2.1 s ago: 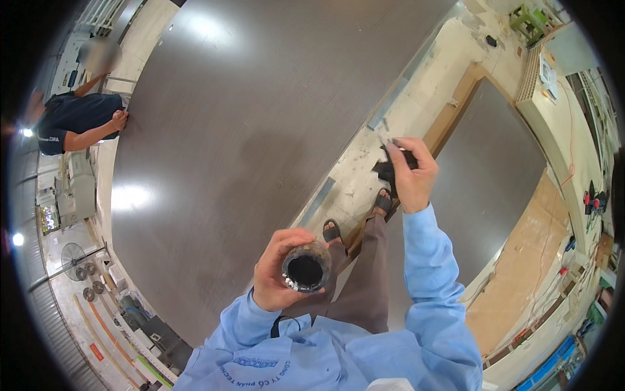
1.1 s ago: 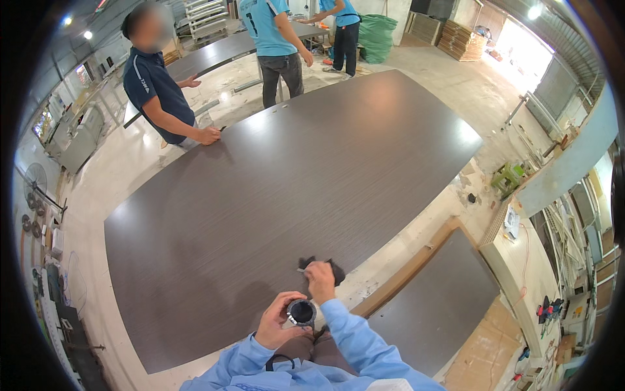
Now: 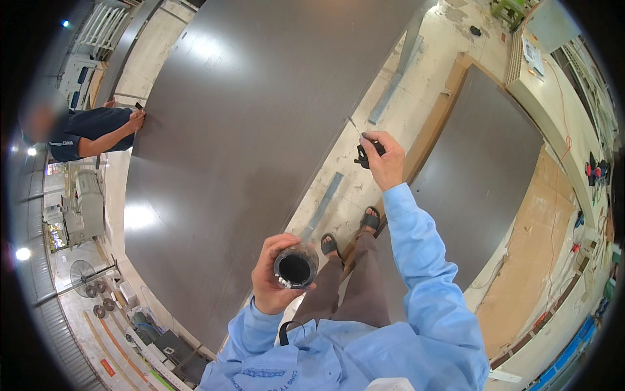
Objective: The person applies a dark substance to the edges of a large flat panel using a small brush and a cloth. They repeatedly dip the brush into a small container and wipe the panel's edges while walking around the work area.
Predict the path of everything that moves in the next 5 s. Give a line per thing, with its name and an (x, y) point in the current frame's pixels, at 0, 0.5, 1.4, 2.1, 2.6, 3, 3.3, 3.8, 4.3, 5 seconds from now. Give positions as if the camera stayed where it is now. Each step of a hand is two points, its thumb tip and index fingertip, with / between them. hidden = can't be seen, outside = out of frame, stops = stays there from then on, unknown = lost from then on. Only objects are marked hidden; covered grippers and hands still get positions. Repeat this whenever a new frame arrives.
small jar of dark paint: (296, 267) (286, 269) (280, 265) (284, 261) (286, 256) (286, 258) (280, 262) (274, 267) (274, 273) (268, 277)
small thin brush: (356, 129) (353, 152) (358, 137) (384, 85) (378, 97) (354, 125) (346, 144) (334, 179) (329, 186) (325, 200)
black cloth rag: (367, 154) (364, 163) (359, 166) (388, 101) (385, 111) (364, 170) (356, 172) (347, 193) (338, 208) (337, 210)
left hand: (317, 288)/(295, 242) (309, 289)/(288, 244) (304, 287)/(281, 242) (308, 283)/(284, 237) (311, 278)/(285, 230) (309, 281)/(285, 233) (304, 284)/(281, 238) (295, 288)/(274, 246) (292, 293)/(276, 254) (286, 296)/(269, 258)
right hand: (364, 143)/(365, 140) (355, 154)/(355, 151) (362, 139)/(361, 133) (389, 89)/(389, 86) (382, 102)/(380, 99) (360, 138)/(359, 135) (356, 156)/(356, 152) (341, 183)/(341, 179) (336, 186)/(335, 182) (327, 199)/(327, 195)

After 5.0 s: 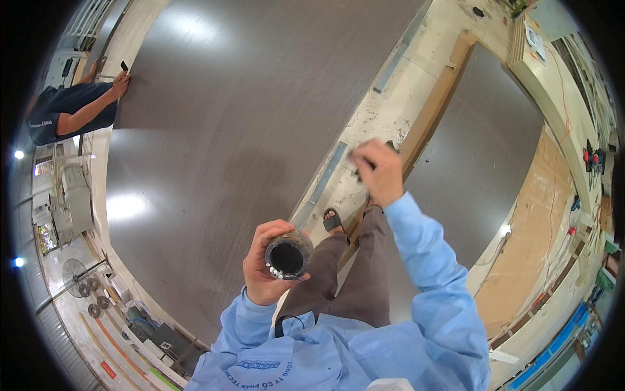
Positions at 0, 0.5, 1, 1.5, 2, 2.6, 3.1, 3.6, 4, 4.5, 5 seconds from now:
small jar of dark paint: (288, 255) (282, 262) (272, 275) (287, 279) (283, 284) (232, 302) (217, 344) (206, 344) (200, 340) (200, 337) (201, 334)
small thin brush: (350, 156) (337, 177) (355, 149) (372, 121) (341, 149) (297, 311) (209, 368) (194, 380) (183, 372) (190, 371) (195, 370)
black cloth rag: (365, 168) (353, 194) (362, 188) (374, 154) (351, 199) (335, 338) outside outside (189, 381) (203, 385) (194, 380)
left hand: (313, 279)/(289, 229) (304, 284)/(282, 237) (296, 296)/(272, 250) (313, 299)/(287, 254) (309, 303)/(279, 260) (252, 319)/(225, 286) (233, 354)/(207, 339) (225, 357)/(198, 338) (219, 355)/(191, 332) (219, 353)/(191, 329) (221, 349)/(192, 325)
right hand: (353, 155)/(353, 151) (344, 176)/(343, 175) (360, 164)/(359, 160) (375, 129)/(377, 127) (350, 163)/(350, 159) (324, 320)/(319, 321) (224, 379)/(217, 378) (199, 389)/outside (194, 388)/(186, 389) (205, 386)/(193, 385) (213, 385)/(201, 385)

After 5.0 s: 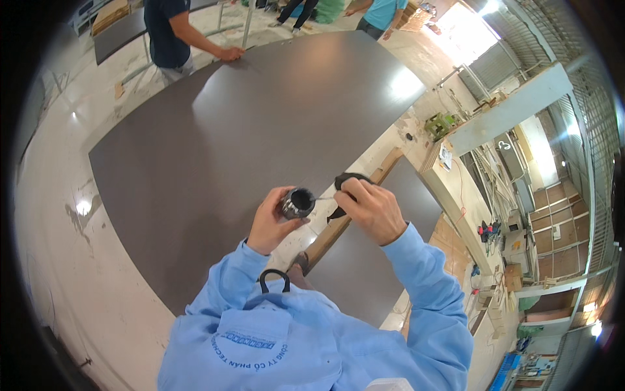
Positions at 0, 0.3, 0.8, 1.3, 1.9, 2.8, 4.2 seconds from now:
small jar of dark paint: (297, 203) (291, 203) (302, 200) (310, 206) (312, 208) (310, 217) (300, 224)
small thin brush: (326, 198) (376, 199) (354, 177) (337, 176) (355, 160) (334, 185) (320, 200)
black cloth rag: (347, 186) (370, 217) (353, 196) (341, 191) (353, 180) (337, 197) (321, 214)
left hand: (306, 223)/(298, 190) (300, 222)/(292, 189) (314, 217)/(299, 190) (325, 221)/(305, 197) (326, 223)/(306, 199) (324, 234)/(306, 207) (314, 242)/(297, 213)
right hand: (349, 203)/(344, 197) (381, 202)/(384, 198) (356, 185)/(356, 183) (341, 181)/(341, 179) (356, 170)/(356, 167) (335, 190)/(335, 187) (320, 207)/(323, 203)

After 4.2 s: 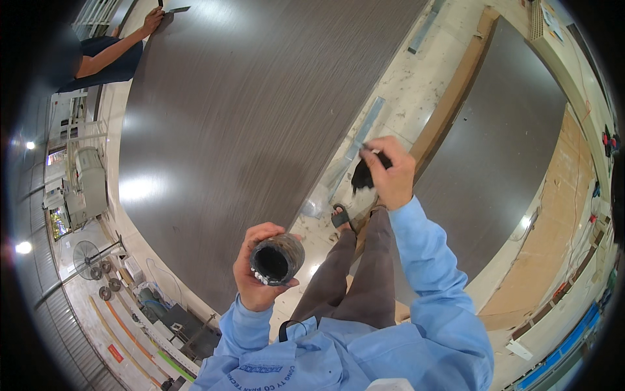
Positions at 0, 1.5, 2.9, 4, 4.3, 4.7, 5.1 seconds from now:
small jar of dark paint: (276, 260) (275, 271) (276, 289) (276, 295) (267, 300) (256, 296) (251, 298)
small thin brush: (359, 145) (384, 162) (336, 192) (335, 171) (314, 222) (333, 201) (332, 198)
black cloth rag: (364, 173) (387, 191) (345, 210) (346, 202) (328, 240) (336, 226) (342, 223)
left hand: (305, 287)/(274, 231) (295, 292)/(276, 248) (302, 313)/(275, 264) (302, 317)/(274, 270) (291, 325)/(265, 272) (275, 317)/(255, 275) (270, 319)/(250, 277)
right hand: (362, 157)/(365, 151) (386, 174)/(385, 167) (339, 194)/(341, 189) (344, 191)/(341, 187) (325, 219)/(322, 215) (334, 211)/(334, 207) (340, 207)/(340, 202)

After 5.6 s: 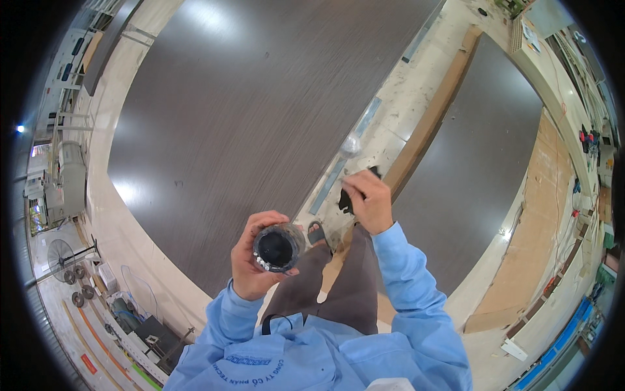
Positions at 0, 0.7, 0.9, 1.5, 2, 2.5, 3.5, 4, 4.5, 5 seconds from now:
small jar of dark paint: (278, 247) (260, 257) (256, 261) (258, 273) (259, 275) (257, 275) (261, 281) (227, 285) (208, 310) (197, 340)
small thin brush: (339, 180) (324, 197) (347, 177) (328, 192) (351, 162) (379, 104) (366, 199) (356, 251) (239, 375) (188, 360)
black cloth rag: (348, 198) (363, 186) (342, 206) (344, 210) (350, 194) (382, 156) (378, 228) (374, 267) outside (192, 366)
left hand: (300, 276)/(280, 222) (281, 283)/(262, 232) (277, 287)/(258, 238) (278, 297)/(260, 249) (282, 298)/(262, 252) (280, 299)/(258, 252) (284, 302)/(261, 260) (250, 311)/(227, 258) (223, 326)/(205, 299) (213, 353)/(191, 335)
right hand: (351, 178)/(349, 173) (332, 202)/(330, 197) (349, 186)/(350, 183) (339, 187)/(339, 182) (357, 172)/(358, 166) (383, 121)/(386, 118) (330, 201)/(327, 193) (362, 259)/(364, 254) (265, 390)/outside (201, 367)/(196, 369)

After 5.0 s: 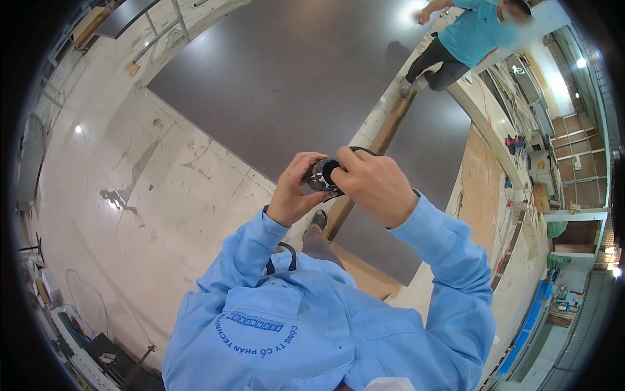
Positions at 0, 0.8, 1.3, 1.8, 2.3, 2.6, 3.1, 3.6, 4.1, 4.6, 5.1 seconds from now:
small jar of dark paint: (323, 175) (267, 146) (189, 125) (183, 115) (176, 117) stops
small thin brush: (367, 137) (286, 136) (223, 118) (173, 107) (169, 105) (170, 102) (208, 125) (172, 106) stops
black cloth rag: (363, 152) (312, 151) (180, 143) (203, 72) (174, 113) (174, 117) (217, 106) (175, 114) (171, 112) (185, 88) (175, 123)
left hand: (332, 195)/(328, 159) (277, 166)/(266, 131) (197, 144)/(196, 110) (185, 134)/(186, 102) (178, 137)/(178, 105) stops
right hand: (348, 180)/(348, 177) (312, 139)/(310, 135) (191, 125)/(189, 119) (185, 108)/(183, 103) (177, 108)/(178, 103) (179, 103)/(181, 102) (219, 129)/(216, 124) (181, 111)/(177, 106) (178, 119)/(173, 112) (170, 124)/(169, 118) (181, 114)/(178, 111)

